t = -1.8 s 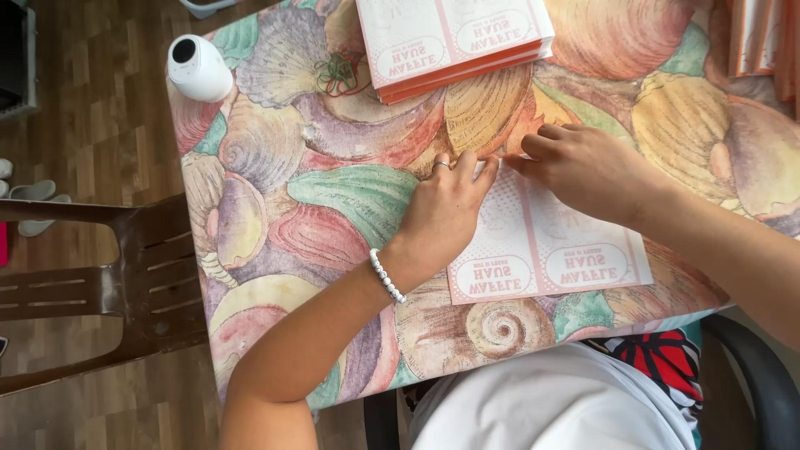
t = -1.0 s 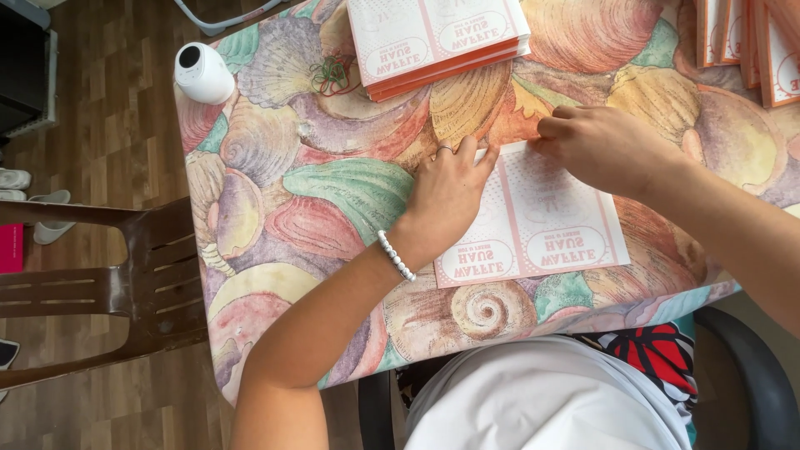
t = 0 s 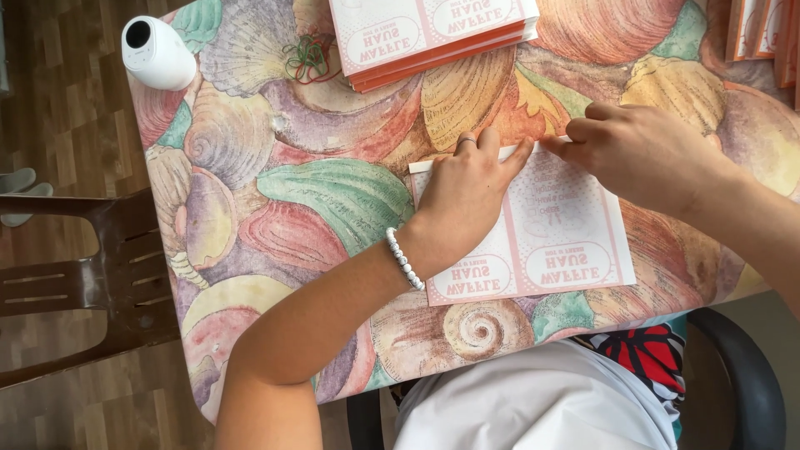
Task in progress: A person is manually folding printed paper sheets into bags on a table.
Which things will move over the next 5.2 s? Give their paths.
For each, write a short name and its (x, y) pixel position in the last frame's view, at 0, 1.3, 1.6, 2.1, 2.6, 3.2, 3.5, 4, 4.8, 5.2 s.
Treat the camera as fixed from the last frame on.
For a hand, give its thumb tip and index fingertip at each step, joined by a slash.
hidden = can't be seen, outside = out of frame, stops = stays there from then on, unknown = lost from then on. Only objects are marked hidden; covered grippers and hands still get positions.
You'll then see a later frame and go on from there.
printed Waffle Haus paper sheet: (521, 220) (519, 219) (522, 215) (580, 156) (562, 179) (503, 237) stops
left hand: (492, 174)/(526, 142) (533, 188)/(511, 124) (527, 187)/(526, 154) (502, 174)/(479, 191) (491, 182)/(486, 192) (414, 182)/(405, 167) (427, 202)/(416, 170) (429, 198)/(417, 159) stops
right hand: (592, 149)/(546, 138) (599, 146)/(581, 140) (631, 117)/(619, 103) outside (451, 90)/(455, 96) (432, 142)/(428, 138) (436, 147)/(429, 142) (436, 152)/(431, 143) (451, 166)/(458, 167) (449, 168)/(453, 169)

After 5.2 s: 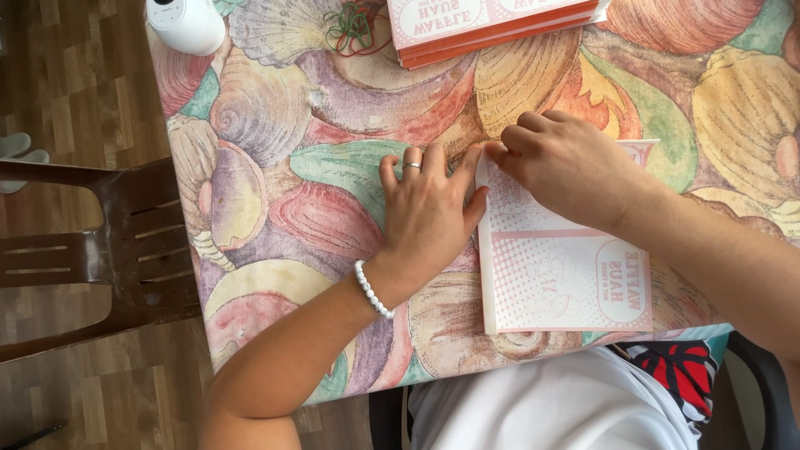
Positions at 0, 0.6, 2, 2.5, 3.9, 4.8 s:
printed Waffle Haus paper sheet: (565, 235) (566, 234) (568, 234) (565, 236) (612, 111) (575, 162)
left hand: (484, 193)/(476, 146) (481, 183)/(510, 138) (499, 176)/(539, 140) (491, 179)/(533, 145) (495, 102)/(484, 72) (492, 120)/(481, 93)
right hand: (508, 160)/(511, 161) (560, 155)/(540, 149) (612, 157)/(555, 140) (649, 166)/(612, 143) (651, 104)/(665, 68) (642, 150)/(633, 126)

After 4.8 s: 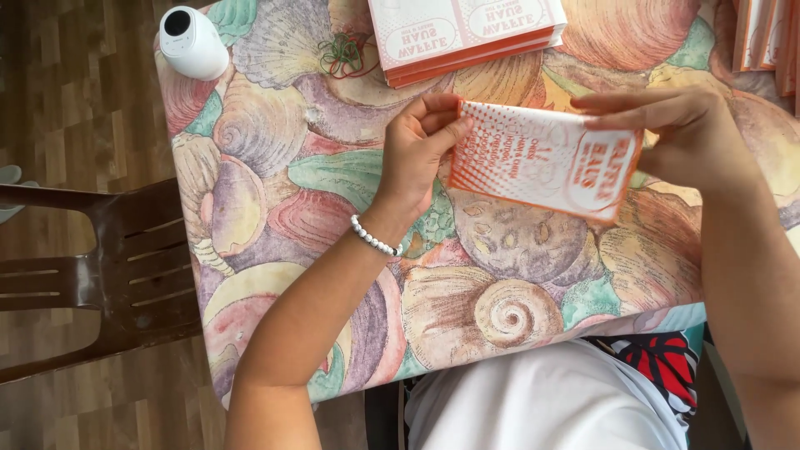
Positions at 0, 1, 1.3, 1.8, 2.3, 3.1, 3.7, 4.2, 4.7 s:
printed Waffle Haus paper sheet: (545, 160) (554, 140) (556, 142) (553, 148) (558, 147) (541, 151) (516, 176) (536, 168) (559, 196)
left hand: (471, 126)/(460, 104) (502, 140)/(494, 116) (503, 143)/(498, 119) (500, 140)/(498, 119) (509, 148)/(507, 123) (486, 136)/(487, 120) (469, 135)/(471, 128) (483, 152)/(478, 137) (492, 143)/(492, 127)
right hand: (601, 149)/(590, 127) (558, 141)/(570, 106) (555, 142)/(570, 111) (551, 143)/(567, 118) (556, 139)/(573, 112) (614, 122)/(644, 98) (589, 234)/(579, 146) (619, 156)/(639, 138) (585, 88)/(596, 81)

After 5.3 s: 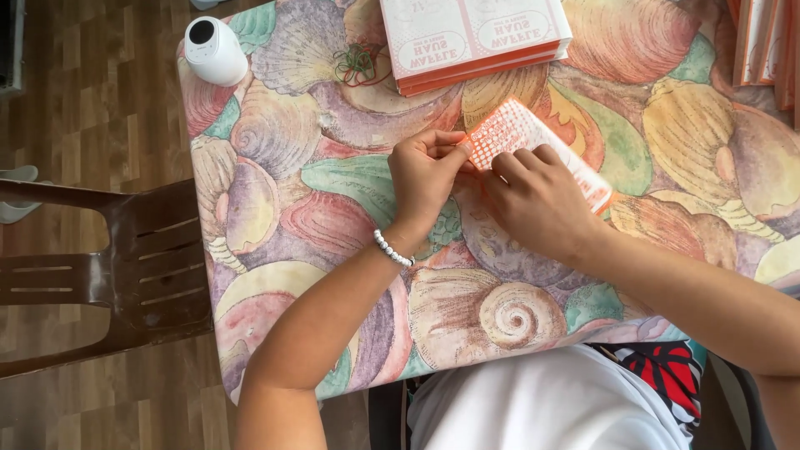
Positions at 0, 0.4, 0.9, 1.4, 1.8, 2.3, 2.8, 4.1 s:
printed Waffle Haus paper sheet: (531, 156) (581, 173) (580, 177) (580, 179) (579, 179) stops
left hand: (469, 145)/(469, 136) (502, 165)/(505, 155) (526, 219)/(533, 163) (523, 222)/(536, 164) (524, 222)/(535, 164) (522, 222)/(535, 166) (521, 224)/(532, 165) (531, 221)/(533, 163)
right hand: (483, 184)/(500, 190) (547, 225)/(556, 221) (570, 224)/(553, 223) (616, 226)/(592, 216) (630, 224)/(616, 211) (603, 193)/(581, 179) (600, 144)/(614, 170) (576, 157)/(559, 143)

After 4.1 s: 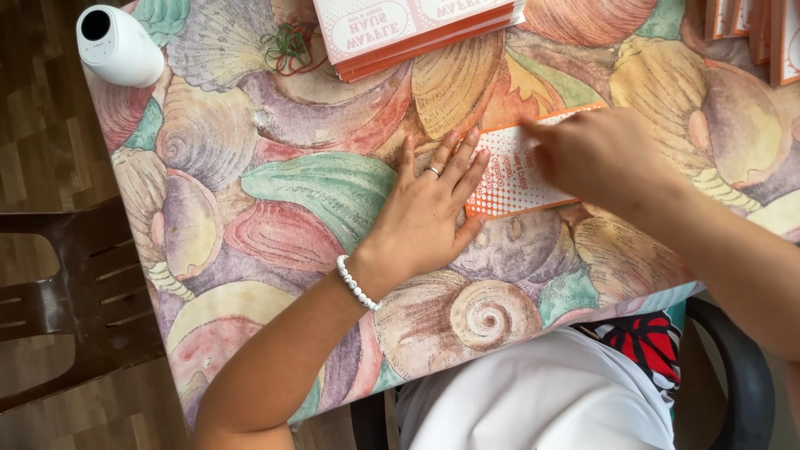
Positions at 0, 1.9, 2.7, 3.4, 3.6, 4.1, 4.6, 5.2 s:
printed Waffle Haus paper sheet: (415, 16) (415, 16) outside outside stops
left hand: (493, 215)/(490, 149) (472, 171)/(428, 95) (377, 36)/outside (356, 19)/(342, 21) (360, 25)/(352, 28) (354, 19)/outside (358, 24)/(308, 4) (359, 24)/(316, 7)
right hand: (537, 137)/(519, 121) outside (404, 2)/(405, 19) outside (414, 2)/(399, 3) (397, 21)/(398, 19) (396, 27)/(393, 25) outside/(405, 8)

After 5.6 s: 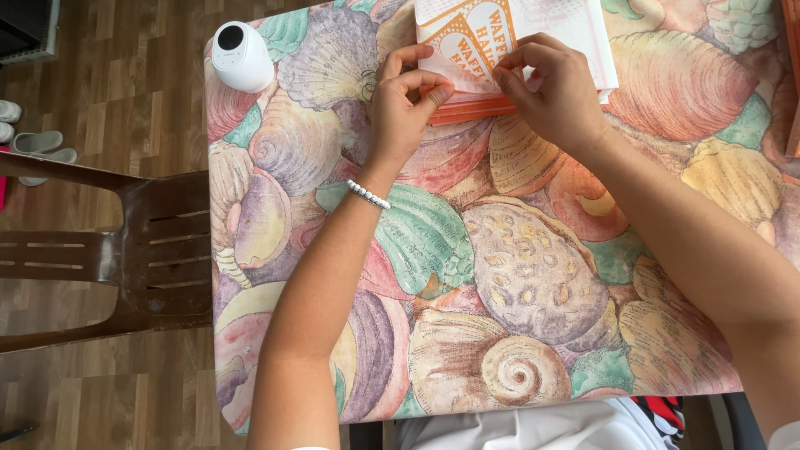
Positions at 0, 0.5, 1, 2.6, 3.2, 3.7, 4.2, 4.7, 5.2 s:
printed Waffle Haus paper sheet: (516, 32) (513, 35) (512, 36) (482, 68) (548, 116) (553, 119) (553, 120) (558, 123) (552, 153)
left hand: (453, 87)/(449, 85) (450, 83)/(447, 81) (452, 75)/(428, 60) (402, 67)/(403, 82) (447, 122)/(448, 119) (452, 133)/(454, 124) (452, 133)/(434, 94) (453, 136)/(446, 105) (458, 163)/(460, 162)

